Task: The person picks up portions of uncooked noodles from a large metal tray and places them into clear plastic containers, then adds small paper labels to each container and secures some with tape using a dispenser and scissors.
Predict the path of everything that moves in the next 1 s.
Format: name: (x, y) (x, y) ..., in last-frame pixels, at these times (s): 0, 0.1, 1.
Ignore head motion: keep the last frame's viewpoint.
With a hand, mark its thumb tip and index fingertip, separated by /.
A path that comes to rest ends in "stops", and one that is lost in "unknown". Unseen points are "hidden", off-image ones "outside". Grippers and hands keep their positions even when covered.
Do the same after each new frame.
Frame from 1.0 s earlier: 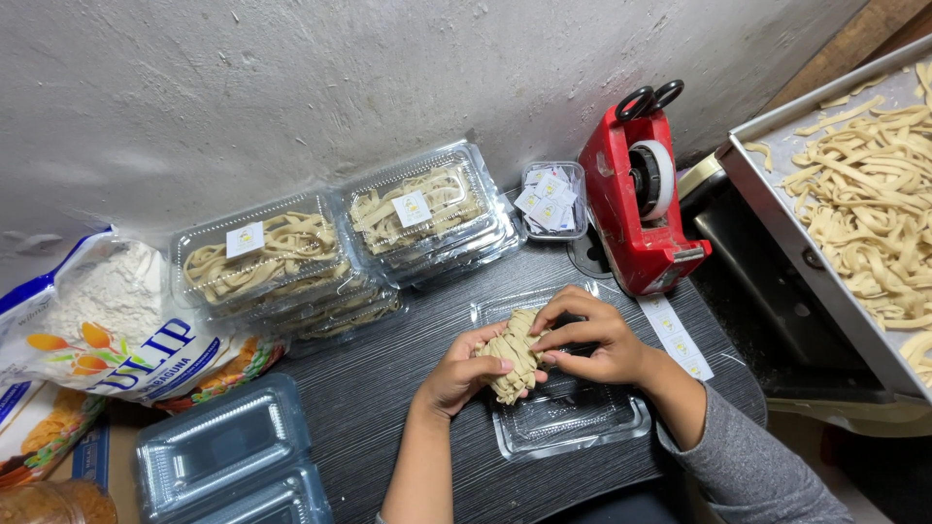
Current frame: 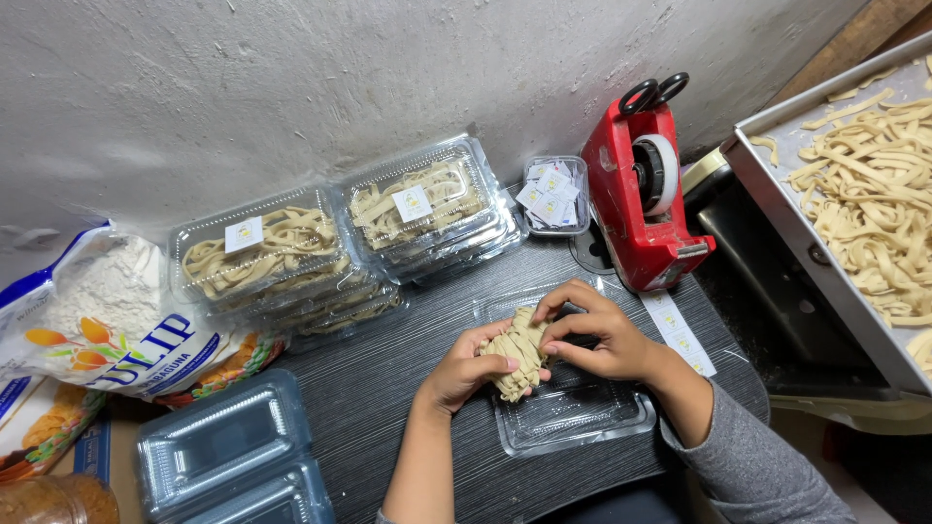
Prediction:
right hand: (541, 344)/(541, 347) (541, 340)/(541, 342) (557, 299)/(549, 300)

